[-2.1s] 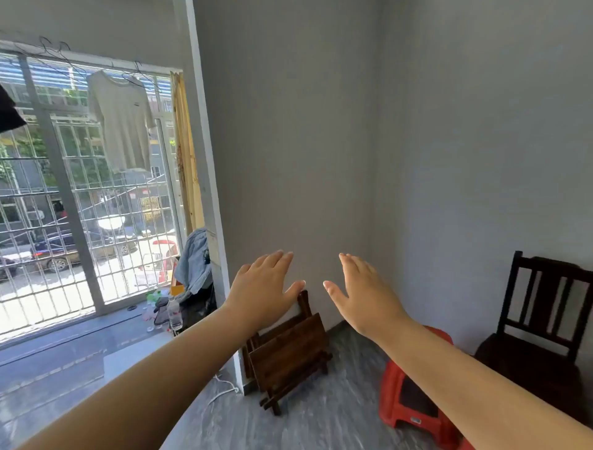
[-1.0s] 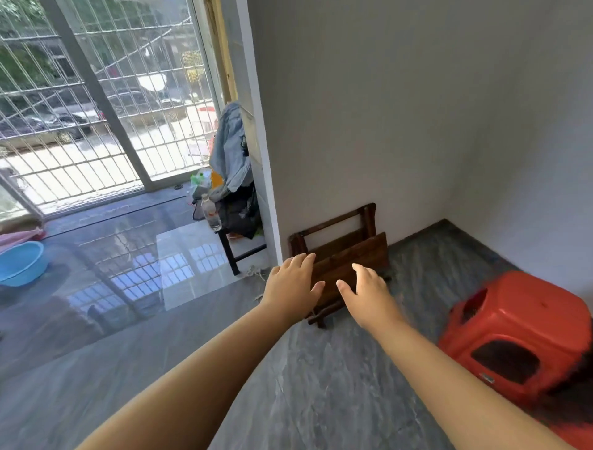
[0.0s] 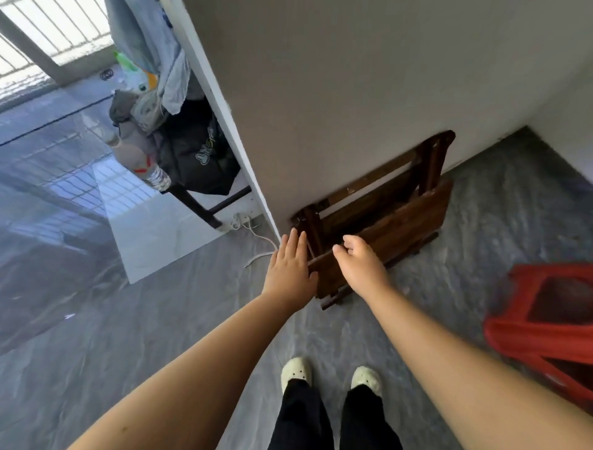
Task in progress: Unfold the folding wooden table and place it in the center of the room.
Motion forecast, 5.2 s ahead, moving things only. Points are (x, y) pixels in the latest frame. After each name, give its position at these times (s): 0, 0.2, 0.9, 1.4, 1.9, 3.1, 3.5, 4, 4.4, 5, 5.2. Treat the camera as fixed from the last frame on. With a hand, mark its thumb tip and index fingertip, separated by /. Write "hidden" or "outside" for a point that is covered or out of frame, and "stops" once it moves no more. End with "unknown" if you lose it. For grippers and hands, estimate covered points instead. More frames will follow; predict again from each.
folding wooden table: (378, 221) (378, 221) (378, 221) (378, 221) (399, 216) (437, 256) (408, 315) (399, 389) outside outside outside
left hand: (315, 266)/(302, 226) (309, 253)/(299, 220) (313, 244)/(308, 216) (312, 252)/(306, 222) (323, 247)/(314, 218) (385, 340)/(375, 328) outside outside outside outside outside
right hand: (335, 242)/(343, 231) (327, 239)/(332, 230) (325, 212)/(330, 207) (333, 197)/(328, 200) (352, 213)/(343, 217) (416, 296)/(412, 291) (398, 405)/(395, 406) outside outside outside outside

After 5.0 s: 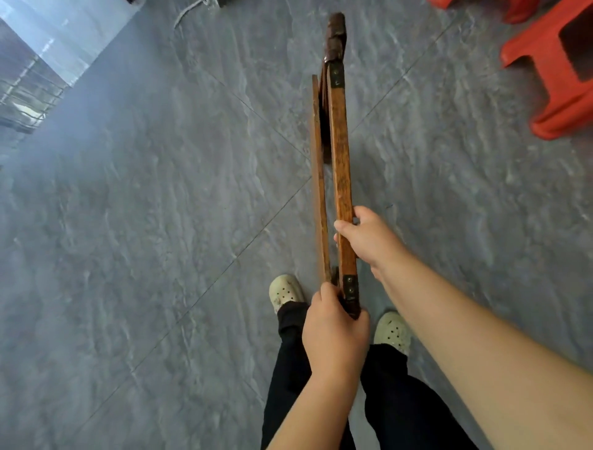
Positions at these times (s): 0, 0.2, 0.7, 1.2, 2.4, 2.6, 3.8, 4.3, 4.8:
folding wooden table: (334, 162) (346, 191) (357, 212) (362, 211) (258, 229) (245, 231) (250, 241) (253, 242) (269, 242)
left hand: (361, 304)/(345, 302) (392, 332)/(373, 331) (345, 277)/(360, 258) (342, 265)/(358, 249) (274, 299)/(250, 277) (266, 286)/(231, 280) (269, 282)/(235, 279) (265, 286)/(233, 283) (263, 291)/(228, 292)
right hand: (336, 216)/(336, 209) (353, 245)/(352, 236) (364, 247)/(360, 239) (379, 249)/(372, 236) (344, 255)/(341, 247) (338, 255)/(332, 246) unknown

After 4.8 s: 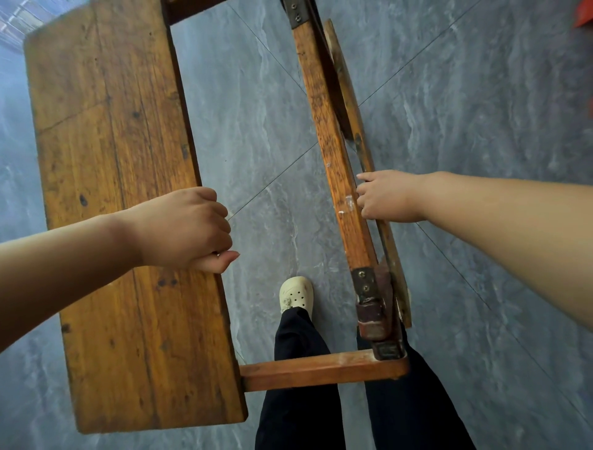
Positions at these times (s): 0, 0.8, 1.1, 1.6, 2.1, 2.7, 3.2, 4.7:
folding wooden table: (259, 190) (315, 188) (342, 186) (376, 187) (398, 197) (399, 211) (393, 203) (463, 245)
left hand: (241, 244)/(198, 240) (238, 262)/(194, 250) (247, 258)/(200, 244) (262, 260)/(210, 248) (288, 257)/(233, 256) (320, 270)/(268, 267) (328, 269)/(274, 266) (441, 315)/(389, 305)
right hand: (380, 205)/(369, 208) (441, 254)/(425, 237) (459, 267)/(467, 247) (494, 265)/(539, 256) (529, 255)/(581, 266) (504, 275)/(548, 283) (472, 270)/(514, 280) (485, 309)/(515, 308)

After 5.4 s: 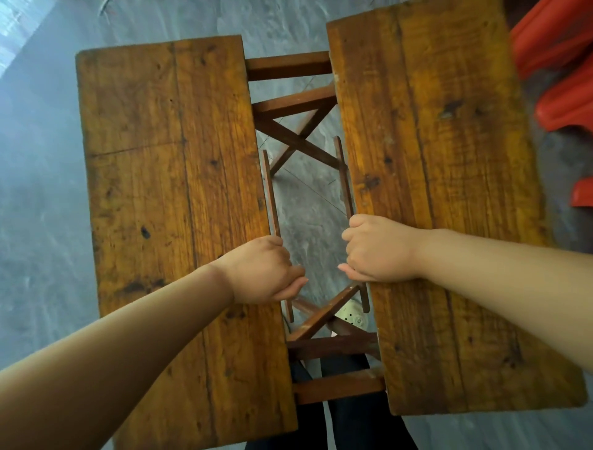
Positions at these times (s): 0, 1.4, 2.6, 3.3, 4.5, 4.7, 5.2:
folding wooden table: (310, 223) (310, 214) (314, 225) (306, 242) (284, 215) (281, 214) (289, 224)
left hand: (307, 273)/(284, 277) (272, 282)/(251, 238) (225, 296)/(142, 276) (289, 327)/(237, 290) (270, 308)/(208, 312) (267, 309)/(205, 310) (257, 313)/(194, 303)
right hand: (337, 263)/(374, 260) (386, 267)/(385, 226) (434, 273)/(529, 223) (395, 293)/(439, 248) (378, 225)/(419, 176) (379, 222)/(418, 173) (384, 249)/(428, 212)

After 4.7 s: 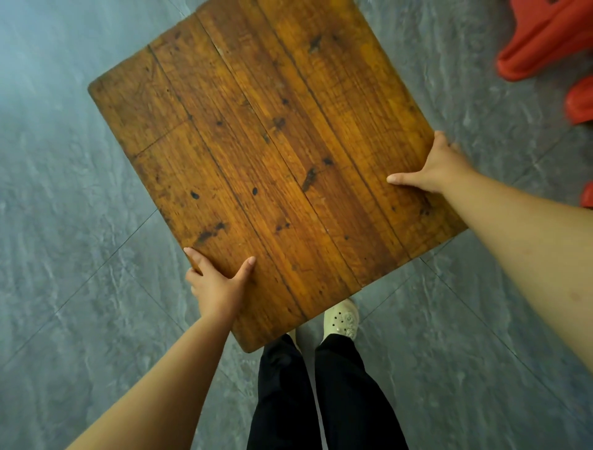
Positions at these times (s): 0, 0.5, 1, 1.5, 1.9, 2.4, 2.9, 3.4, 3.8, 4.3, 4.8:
folding wooden table: (280, 160) (287, 172) (295, 174) (321, 169) (330, 171) (341, 157) (320, 167) (316, 169) stops
left hand: (252, 255)/(183, 247) (240, 257)/(173, 238) (248, 268)/(183, 253) (317, 293)/(252, 290) (316, 300)/(261, 298) (354, 289)/(299, 283) (294, 294)/(248, 277) (335, 314)/(302, 259) (358, 287)/(339, 245) (388, 272)/(357, 230) (340, 380)/(299, 321)
right hand: (386, 177)/(438, 130) (386, 208)/(440, 175) (418, 246)/(482, 256) (473, 203)/(541, 188) (394, 310)/(433, 302) (432, 273)/(473, 256) (372, 299)/(382, 299) (369, 286)/(420, 247) (407, 275)/(411, 234) (487, 256)/(476, 214) (428, 359)/(432, 296)

